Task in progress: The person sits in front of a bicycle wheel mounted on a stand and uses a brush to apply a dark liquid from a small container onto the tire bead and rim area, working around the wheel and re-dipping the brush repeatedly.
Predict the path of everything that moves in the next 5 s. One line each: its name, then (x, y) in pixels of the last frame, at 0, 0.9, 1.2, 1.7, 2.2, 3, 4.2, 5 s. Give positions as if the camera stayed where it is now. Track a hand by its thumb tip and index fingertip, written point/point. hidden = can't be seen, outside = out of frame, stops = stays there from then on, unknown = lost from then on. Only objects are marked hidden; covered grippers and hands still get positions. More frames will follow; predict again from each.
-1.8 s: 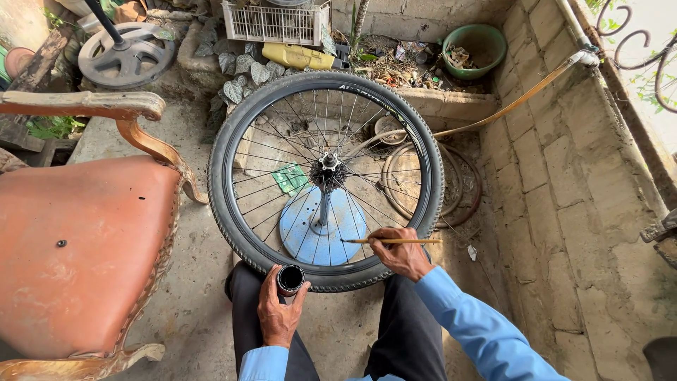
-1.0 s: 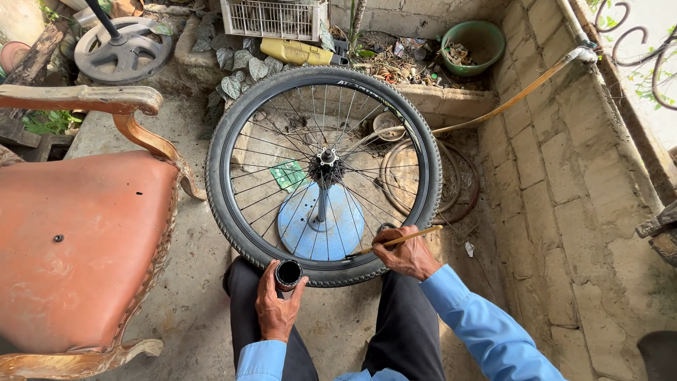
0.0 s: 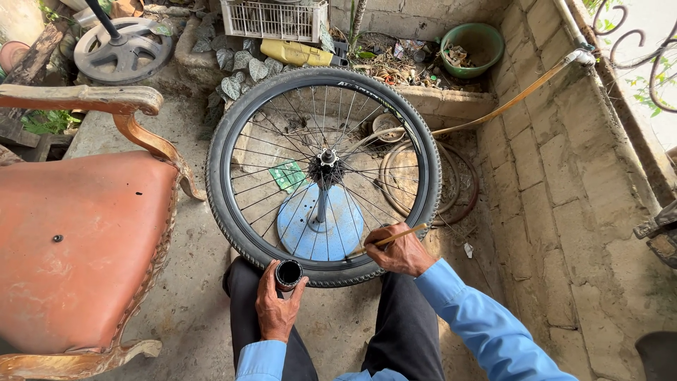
wooden-handled paintbrush: (386, 241) (372, 225) (363, 209) (358, 210) (377, 234) (343, 263) (394, 258) (368, 224)
right hand: (369, 247)/(367, 246) (356, 224)/(355, 224) (347, 206)/(346, 200) (344, 207)/(342, 204) (358, 236)/(349, 236) (319, 263)/(320, 265) (367, 253)/(364, 249) (351, 216)/(350, 212)

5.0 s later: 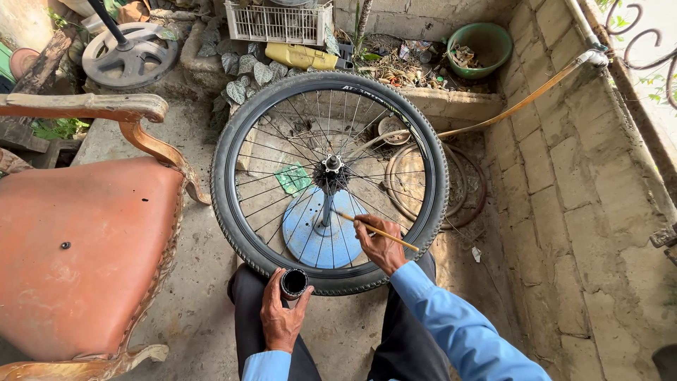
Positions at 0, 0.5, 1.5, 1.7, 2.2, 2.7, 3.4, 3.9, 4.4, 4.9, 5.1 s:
wooden-handled paintbrush: (374, 230) (360, 248) (364, 264) (367, 264) (365, 268) (365, 260) (363, 254) (346, 256) (368, 233) (369, 226) (374, 228)
right hand: (357, 221)/(355, 217) (345, 239)/(342, 232) (346, 256)/(344, 253) (350, 258)/(347, 254) (347, 266)/(343, 264) (348, 259)/(343, 255) (348, 255)/(344, 252) (345, 252)/(339, 249) (349, 223)/(346, 220) (354, 221)/(353, 217) (357, 220)/(355, 213)

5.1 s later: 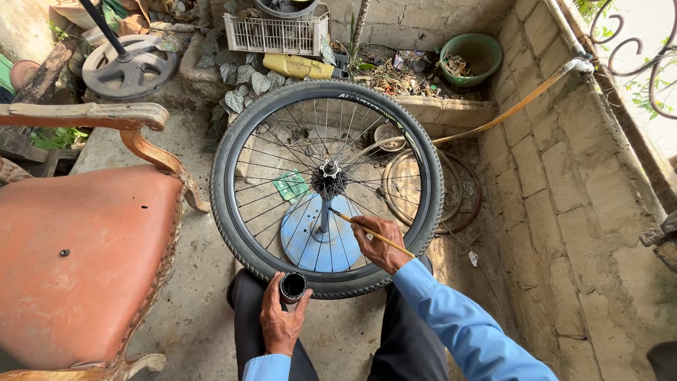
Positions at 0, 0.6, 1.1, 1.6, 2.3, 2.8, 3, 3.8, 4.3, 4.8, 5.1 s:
wooden-handled paintbrush: (371, 233) (374, 269) (378, 267) (376, 259) (374, 261) (383, 273) (379, 258) (378, 244) (385, 227) (376, 223) (376, 231)
right hand: (354, 225)/(352, 218) (358, 270)/(354, 267) (361, 269)/(358, 266) (359, 261)/(356, 259) (358, 256)/(352, 248) (365, 272)/(360, 266) (363, 258)/(358, 256) (362, 244)/(357, 241) (362, 219)/(360, 218) (356, 210)/(355, 208) (355, 218)/(352, 213)

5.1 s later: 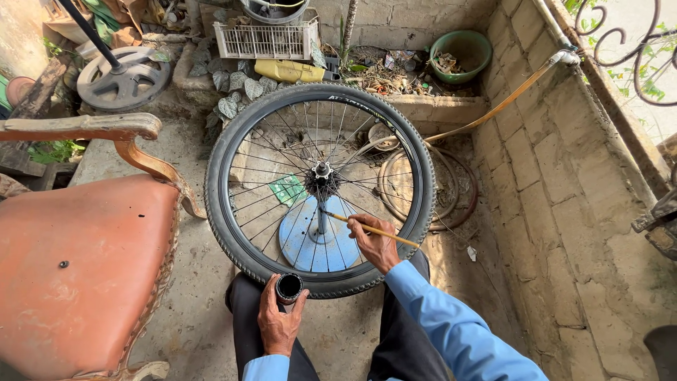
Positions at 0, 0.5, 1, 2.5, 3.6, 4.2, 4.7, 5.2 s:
wooden-handled paintbrush: (371, 230) (379, 268) (378, 268) (360, 256) (405, 299) (437, 299) (456, 242) (440, 224)
left hand: (305, 292)/(276, 276) (305, 292)/(276, 276) (302, 291)/(273, 276) (296, 296)/(267, 280) (307, 290)/(278, 275) (310, 289)/(283, 275) (308, 286)/(277, 271) (307, 280)/(275, 262)
right hand: (350, 217)/(347, 213) (361, 266)/(358, 262) (360, 264)/(357, 261) (342, 242)/(341, 237) (382, 288)/(380, 278) (424, 284)/(422, 274) (445, 215)/(451, 210) (422, 194)/(432, 191)

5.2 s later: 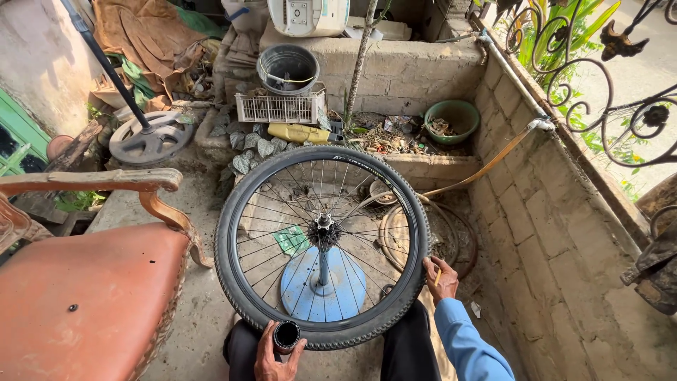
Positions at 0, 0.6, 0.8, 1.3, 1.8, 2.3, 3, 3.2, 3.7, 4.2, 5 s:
wooden-handled paintbrush: (438, 276) (437, 287) (436, 286) (443, 304) (467, 342) (413, 326) (366, 328) (364, 326) (360, 327) (379, 329) (381, 284)
small open jar of black liquid: (286, 338) (288, 338) (288, 337) (288, 340) (290, 342) (296, 339) (310, 336) (311, 335) (309, 337) (308, 337) (294, 347)
left hand: (307, 333)/(275, 313) (310, 334)/(278, 313) (309, 336)/(278, 314) (306, 343)/(274, 323) (309, 347)/(279, 328) (314, 343)/(286, 326) (326, 341)/(299, 320) (326, 341)/(299, 320) (326, 341)/(298, 320) (324, 342)/(296, 321) (310, 351)/(283, 331)
right hand: (419, 246)/(429, 244) (418, 266)/(425, 266) (413, 260)/(416, 259) (423, 277)/(427, 271) (462, 315)/(443, 307) (385, 318)/(375, 322) (337, 329)/(335, 326) (336, 327)/(335, 325) (333, 331)/(332, 329) (348, 329)/(345, 328) (362, 274)/(361, 269)

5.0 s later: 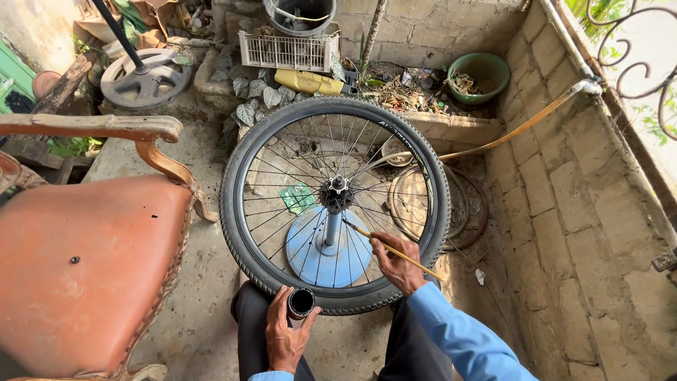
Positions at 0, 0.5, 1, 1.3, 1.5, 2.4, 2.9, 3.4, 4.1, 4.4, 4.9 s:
wooden-handled paintbrush: (392, 250) (388, 257) (389, 277) (385, 290) (387, 288) (386, 290) (389, 279) (390, 269) (396, 249) (392, 246) (396, 225)
right hand: (373, 239)/(372, 233) (370, 245)/(368, 239) (369, 267)/(366, 260) (365, 283)/(361, 276) (367, 283)/(363, 279) (371, 289)/(362, 284) (373, 278)/(368, 274) (374, 264)/(367, 262) (376, 238)/(372, 235) (373, 235)/(370, 232) (372, 210)/(371, 206)

